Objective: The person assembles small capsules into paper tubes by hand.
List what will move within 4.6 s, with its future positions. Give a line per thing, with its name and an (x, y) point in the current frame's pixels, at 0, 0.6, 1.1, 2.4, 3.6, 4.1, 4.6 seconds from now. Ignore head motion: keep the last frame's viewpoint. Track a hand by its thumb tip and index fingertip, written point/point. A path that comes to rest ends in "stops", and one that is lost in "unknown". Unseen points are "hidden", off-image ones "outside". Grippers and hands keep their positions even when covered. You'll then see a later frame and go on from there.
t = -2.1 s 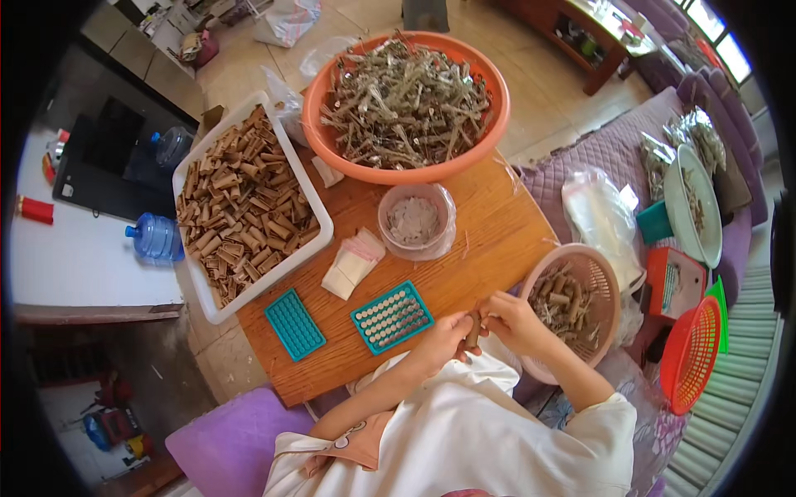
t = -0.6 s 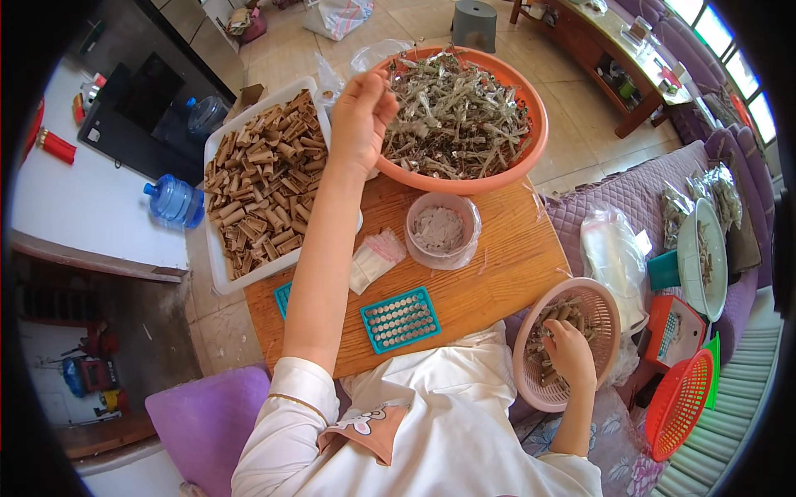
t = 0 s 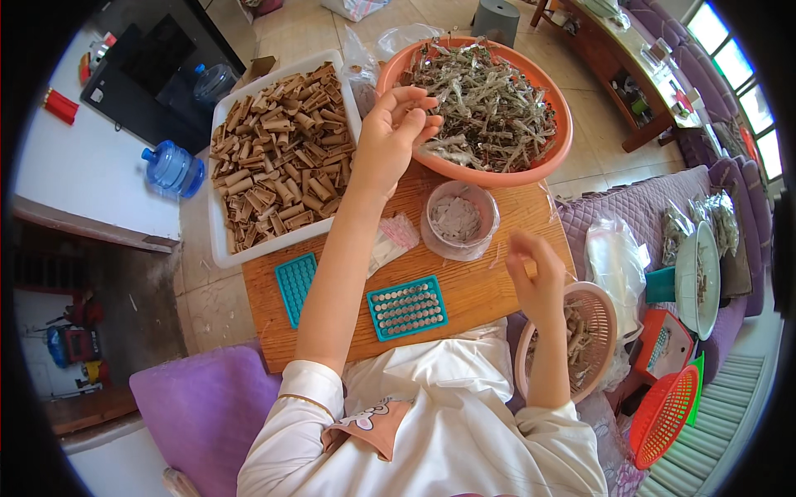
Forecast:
silver LED wire bundle with contact module: hidden (401, 181) (440, 201) (434, 198) (319, 303) (330, 323) (326, 308)
left hand: (423, 107)/(425, 94) (347, 184)/(360, 163) (418, 267)/(422, 223) (414, 263)/(408, 247) (309, 280)/(300, 260) (300, 278)/(291, 267) (305, 270)/(301, 262)
right hand: (511, 256)/(516, 234) (433, 209)/(437, 202) (463, 218)/(463, 215) (447, 219)/(447, 217) (242, 198)/(238, 192) (247, 210)/(243, 200) (318, 198)/(299, 192)

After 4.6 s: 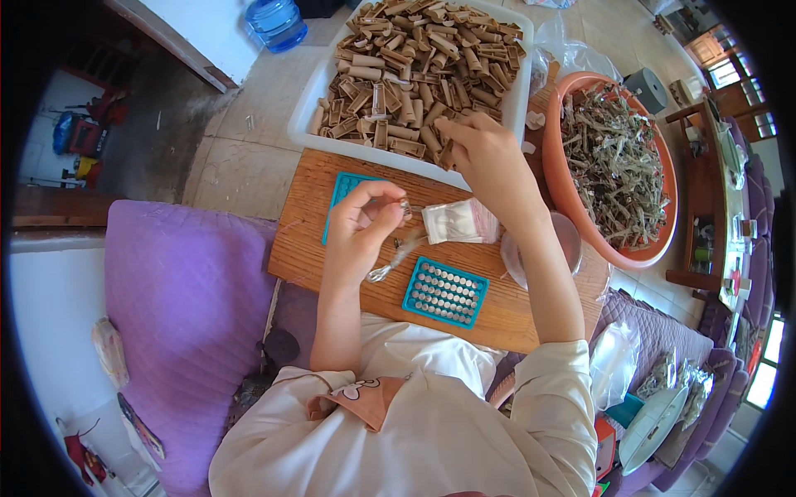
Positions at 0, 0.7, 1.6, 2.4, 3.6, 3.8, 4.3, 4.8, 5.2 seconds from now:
teal tray of button batteries: (445, 293) (445, 293) (445, 293) (445, 293) (445, 293) (445, 293) (457, 298) (467, 292) (467, 292)
silver LED wire bundle with contact module: (396, 258) (437, 288) (483, 260) hidden hidden hidden hidden hidden hidden
brown half-tube shell: hidden (472, 256) (483, 252) (464, 243) (485, 263) (480, 266) (445, 283) stops
left hand: (400, 207)/(399, 195) (472, 247)/(467, 237) (492, 265)/(497, 240) (463, 240)/(468, 221) (491, 274)/(492, 251) (483, 276)/(486, 251) (448, 278)/(451, 260) (455, 278)/(456, 253) (452, 284)/(454, 259)
right hand: (459, 145)/(443, 124) (487, 250)/(488, 225) (492, 250)/(510, 225) (483, 263)/(494, 258) (483, 267)/(494, 246) (478, 278)/(484, 260) (479, 301)/(480, 286) (456, 324)/(448, 310) (461, 311)/(456, 284)

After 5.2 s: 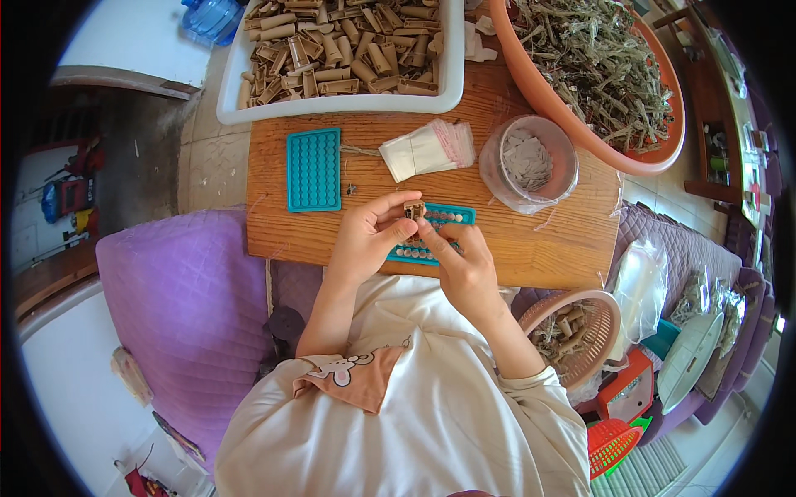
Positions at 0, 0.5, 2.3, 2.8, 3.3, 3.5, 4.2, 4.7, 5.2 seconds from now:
brown half-tube shell: (414, 216) (440, 230) (450, 237) (410, 223) (426, 227) (428, 227) (420, 266) (367, 249) (363, 223)
left hand: (418, 223)/(419, 193) (442, 238)/(449, 217) (448, 249)/(457, 227) (415, 217)/(424, 207) (425, 230)/(433, 208) (429, 238)/(438, 213) (417, 270)/(430, 254) (364, 250)/(375, 227) (356, 218)/(368, 195)
right hand: (442, 251)/(422, 221) (451, 240)/(447, 232) (461, 247)/(465, 243) (470, 220)/(470, 207) (456, 224)/(461, 213) (445, 231)/(450, 224) (419, 258)/(412, 225) (291, 45)/(296, 33) (377, 58)/(385, 50)

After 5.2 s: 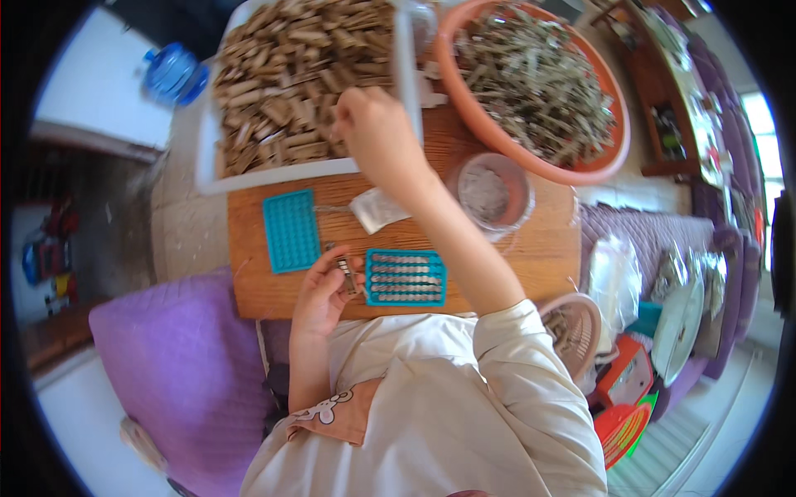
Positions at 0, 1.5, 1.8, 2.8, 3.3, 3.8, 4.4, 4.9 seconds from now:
brown half-tube shell: (347, 276) (467, 251) (471, 256) (439, 256) (424, 255) (429, 257) (420, 255) (415, 253)
brown half-tube shell: hidden (479, 252) (483, 259) (446, 257) (432, 256) (436, 259) (426, 257) (421, 254)
left hand: (341, 273)/(347, 250) (473, 265)/(473, 230) (479, 274)/(477, 234) (454, 268)/(444, 232) (427, 262)/(427, 247) (401, 235)/(434, 230) (403, 235)/(425, 239) (401, 234)/(423, 243)
right hand: (342, 123)/(348, 114) (467, 270)/(481, 254) (471, 275)/(486, 258) (491, 191)/(492, 179) (483, 184)/(483, 180) (463, 237)/(468, 231) (438, 241)/(438, 237) (429, 237)/(425, 234)

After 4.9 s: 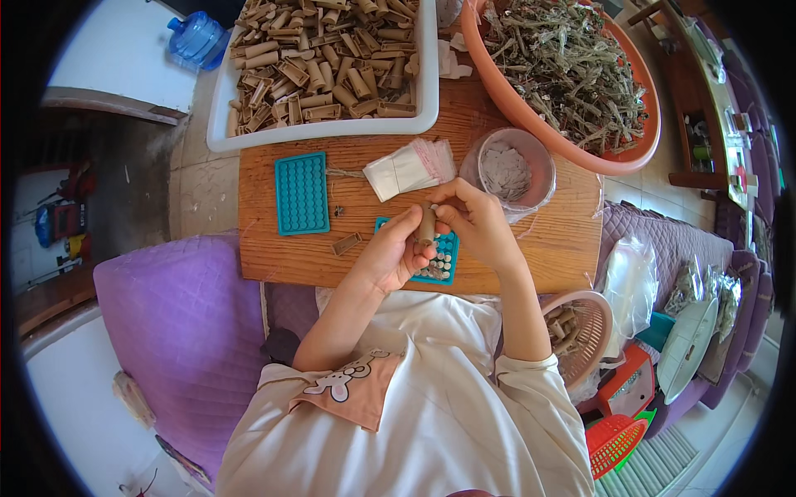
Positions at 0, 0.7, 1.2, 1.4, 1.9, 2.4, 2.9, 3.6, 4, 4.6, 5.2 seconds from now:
silver LED wire bundle with contact module: hidden (394, 152) (456, 198) (448, 228) hidden hidden hidden hidden hidden hidden hidden
silver LED wire bundle with contact module: (345, 173) (345, 173) (345, 173) (345, 173) (345, 173) (345, 173) (316, 189) (314, 212) (337, 211) (373, 206) (390, 212)
brown half-tube shell: (425, 225) (394, 209) (461, 248) (471, 276) hidden hidden hidden hidden hidden hidden hidden
brown half-tube shell: (432, 227) (398, 214) (466, 251) (476, 281) hidden hidden hidden hidden hidden hidden hidden
brown half-tube shell: hidden hidden hidden hidden hidden hidden hidden hidden hidden (384, 190) (409, 202)
left hand: (412, 204)/(434, 216) (403, 218)/(390, 197) (479, 283)/(465, 206) (498, 295)/(499, 253) (494, 307)/(497, 265) (326, 216)/(335, 205) (298, 204)/(299, 196) (319, 242)/(312, 237) (316, 237)/(314, 224) (371, 207)/(364, 200) (387, 212)/(380, 207)
right hand: (441, 210)/(437, 206) (447, 192)/(421, 207) (473, 255)/(446, 234) (462, 283)/(451, 266) (560, 300)/(557, 289) (567, 319)/(570, 312) (322, 103)/(323, 97) (269, 112)/(265, 109) (279, 59)/(281, 48) (391, 196)/(384, 185) (414, 213)/(408, 192)

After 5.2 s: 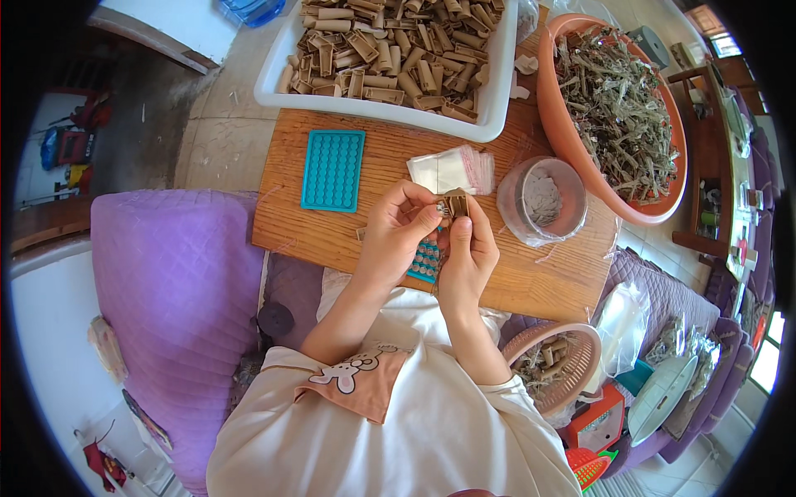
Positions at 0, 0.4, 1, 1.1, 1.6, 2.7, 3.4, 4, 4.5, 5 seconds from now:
teal tray of button batteries: (425, 258) (425, 258) (425, 258) (425, 258) (425, 258) (425, 258) (425, 258) (425, 258) (436, 250) (424, 239)
silver LED wire bundle with contact module: (442, 210) (434, 249) (363, 221) (359, 217) (349, 269) hidden hidden hidden (365, 229) (363, 248)
brown half-tube shell: (456, 205) (448, 209) (369, 213) (363, 209) (354, 216) (338, 184) (328, 169) (348, 203) (353, 222) (357, 226)
left hand: (438, 210)/(430, 203) (438, 208)/(434, 189) (362, 226)/(378, 190) (358, 224)/(373, 191) (348, 220)/(371, 212) (338, 179)/(346, 176) (325, 153)/(336, 162) (348, 210)/(353, 204) (352, 222)/(367, 206) (355, 228)/(374, 210)
right hand: (460, 217)/(457, 195) (448, 221)/(449, 196) (378, 223)/(370, 198) (370, 221)/(362, 199) (364, 227)/(344, 223) (357, 215)/(371, 207) (339, 205)/(359, 189) (341, 217)/(356, 204) (443, 282)/(481, 233) (445, 273)/(480, 230)

